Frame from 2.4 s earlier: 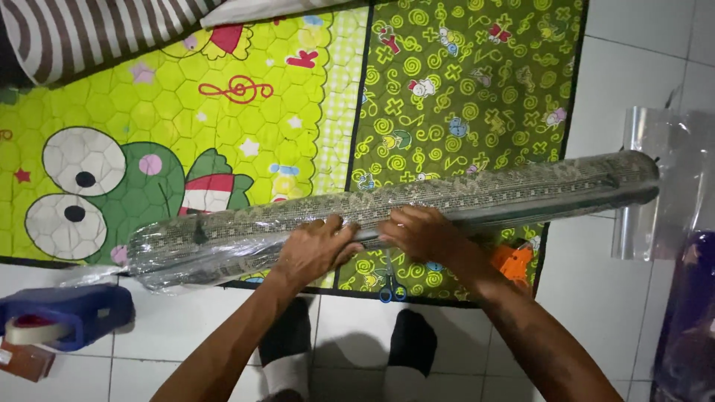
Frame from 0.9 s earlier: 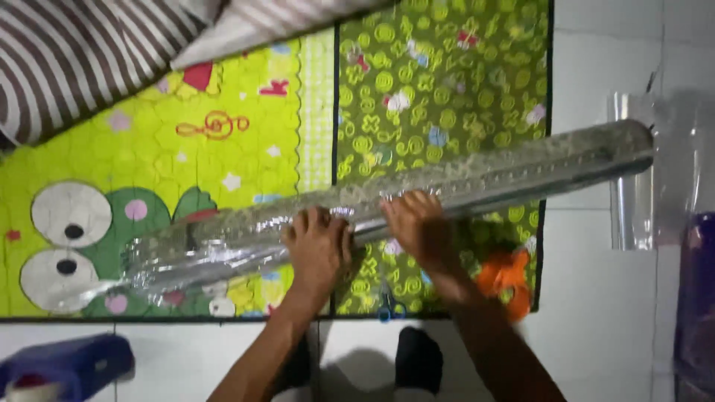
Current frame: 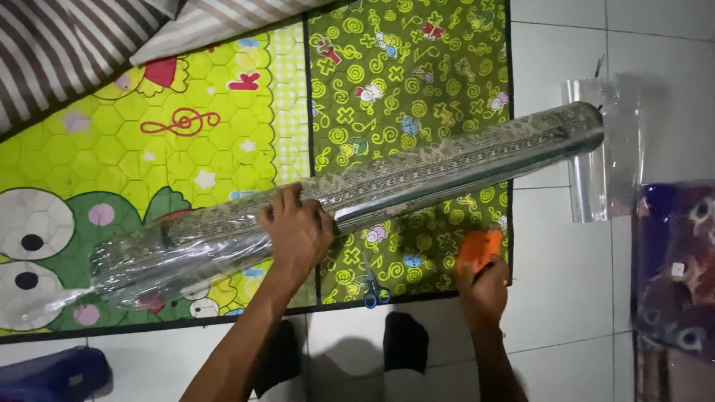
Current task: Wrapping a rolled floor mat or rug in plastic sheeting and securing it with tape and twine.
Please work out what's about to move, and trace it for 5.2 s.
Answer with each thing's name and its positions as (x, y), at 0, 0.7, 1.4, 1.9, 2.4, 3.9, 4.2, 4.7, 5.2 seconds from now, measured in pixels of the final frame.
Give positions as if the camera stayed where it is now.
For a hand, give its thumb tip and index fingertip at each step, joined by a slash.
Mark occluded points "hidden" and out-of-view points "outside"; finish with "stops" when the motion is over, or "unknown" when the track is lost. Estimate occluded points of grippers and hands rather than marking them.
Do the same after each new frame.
rolled patterned mat wrapped in clear plastic: (352, 201) (330, 211) (337, 204) (332, 203) (344, 200) (338, 192) (342, 193) (347, 194) (347, 197)
orange handheld tape dispenser: (479, 252) (365, 214) (295, 195) (318, 233) (358, 253) (335, 280) (332, 269) (398, 283) (457, 258)
left hand: (327, 216)/(318, 211) (325, 218)/(316, 208) (333, 213)/(318, 206) (347, 211)/(320, 204) (331, 207)/(322, 181) (334, 186)/(344, 165) (339, 190)/(350, 169) (355, 202)/(350, 163) (370, 227)/(354, 172)
right hand: (463, 263)/(491, 257) (428, 202)/(395, 200) (332, 175)/(344, 178) (360, 234)/(373, 206) (363, 277)/(385, 241) (356, 277)/(380, 238) (353, 262)/(375, 228) (398, 256)/(416, 235) (429, 280)/(445, 245)

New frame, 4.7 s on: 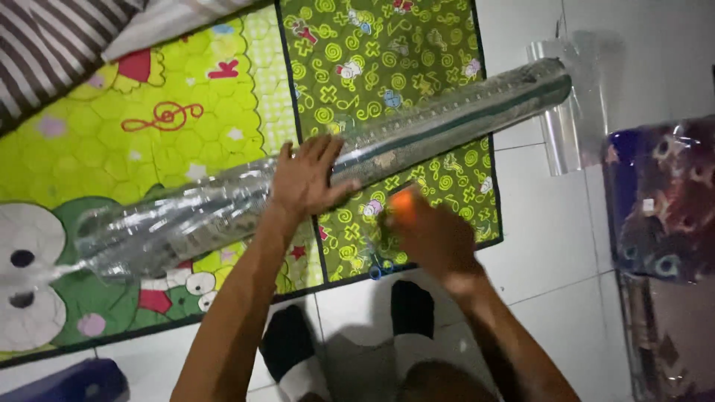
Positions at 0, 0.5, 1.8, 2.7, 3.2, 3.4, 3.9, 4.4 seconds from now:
rolled patterned mat wrapped in clear plastic: (335, 168) (335, 172) (397, 133) (399, 130) (408, 131) stops
orange handheld tape dispenser: (403, 205) (453, 196) (380, 306) stops
left hand: (344, 174)/(333, 137) (361, 199)/(338, 146) (272, 247)/(243, 225) (284, 210)/(254, 207) (281, 213)/(256, 214) (280, 210)/(255, 209) (291, 203)/(269, 205) (289, 211)/(270, 204)
right hand: (392, 218)/(406, 198) (422, 243)/(433, 207) (358, 218)/(367, 178) (305, 183)/(312, 175) (310, 202)/(313, 181) (309, 194)/(315, 184) (306, 182)/(314, 180) (306, 207)/(302, 188)

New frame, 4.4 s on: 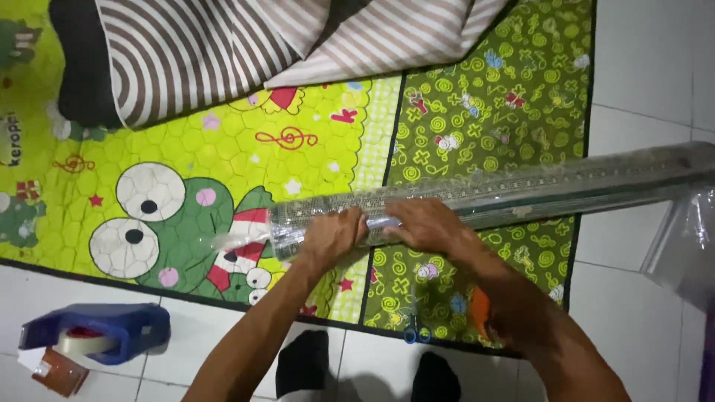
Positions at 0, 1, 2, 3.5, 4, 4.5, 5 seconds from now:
rolled patterned mat wrapped in clear plastic: (500, 198) (505, 195) (491, 195) (468, 196) (464, 199) (471, 195) (480, 200)
orange handheld tape dispenser: (480, 310) (480, 310) (480, 310) (384, 195) (386, 217) (406, 256) (402, 265)
left hand: (368, 230)/(353, 219) (373, 225)/(360, 227) (372, 217)/(366, 217) (374, 228)/(371, 226) (374, 222)/(369, 223) (370, 210)/(363, 214) (374, 220)/(387, 194)
right hand: (386, 231)/(387, 215) (412, 212)/(418, 213) (417, 209)/(419, 208) (393, 162)/(400, 175) (391, 204)/(391, 201) (401, 284)/(419, 254) (388, 289)/(408, 257)

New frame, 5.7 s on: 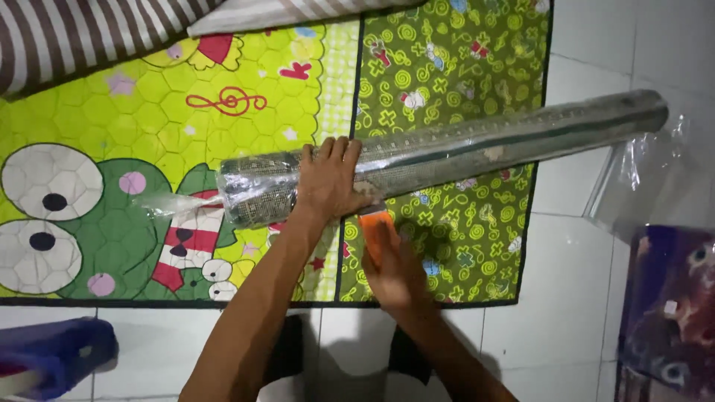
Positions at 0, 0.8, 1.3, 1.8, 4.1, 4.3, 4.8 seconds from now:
rolled patterned mat wrapped in clear plastic: (445, 154) (446, 155) (461, 160) (494, 156) (388, 182) (484, 183) (498, 168)
orange handheld tape dispenser: (378, 231) (449, 227) (444, 266) hidden hidden (442, 214) (375, 219)
left hand: (381, 199)/(354, 141) (360, 189)/(364, 144) (367, 185)/(369, 160) (370, 241)/(366, 167) (382, 214)/(381, 192) (372, 229)/(365, 204) (361, 232)/(353, 221)
right hand: (370, 259)/(378, 233) (431, 244)/(453, 222) (428, 311)/(442, 298) unknown

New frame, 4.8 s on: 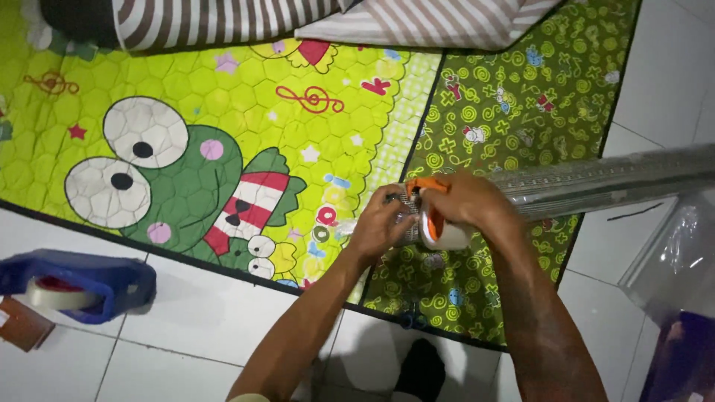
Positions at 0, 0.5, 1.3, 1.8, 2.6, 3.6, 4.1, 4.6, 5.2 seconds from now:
rolled patterned mat wrapped in clear plastic: (564, 186) (577, 196) (586, 190) (591, 189) (578, 187) (573, 200) (577, 200) (564, 209) (557, 203)
orange handheld tape dispenser: (431, 212) (443, 235) (427, 263) (424, 263) (423, 270) (479, 319) stops
blue-handled scissors: (411, 314) (411, 314) (411, 314) (411, 314) (411, 314) (423, 312) (406, 315) (359, 275) (354, 255)
left hand: (414, 221)/(408, 209) (417, 226)/(410, 213) (416, 214)/(409, 205) (440, 213)/(432, 173) (447, 213)/(444, 177) (371, 249)/(359, 247) (360, 239)/(359, 252) (355, 234)/(335, 253) (348, 232)/(339, 252)
right hand: (428, 191)/(434, 187) (441, 233)/(455, 201) (427, 286)/(448, 261) (424, 288)/(452, 260) (433, 287)/(445, 270) (413, 320)/(427, 298) (405, 331)/(411, 311) (356, 284)/(352, 288) (348, 266)/(347, 267)

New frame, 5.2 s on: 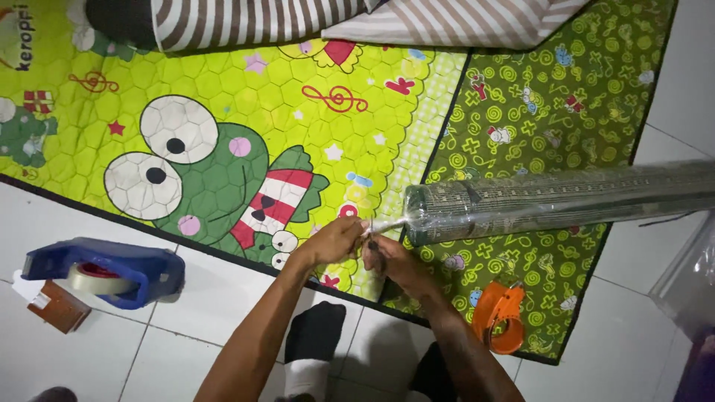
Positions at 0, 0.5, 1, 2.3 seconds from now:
rolled patterned mat wrapped in clear plastic: (581, 197) (574, 197) (583, 199) (619, 195)
left hand: (366, 223)/(357, 243) (360, 225)/(358, 243) (359, 226)/(359, 244) (345, 237)/(345, 252)
right hand: (366, 256)/(365, 257) (362, 247)/(360, 253) (363, 245)/(362, 254) (414, 301)/(435, 267)

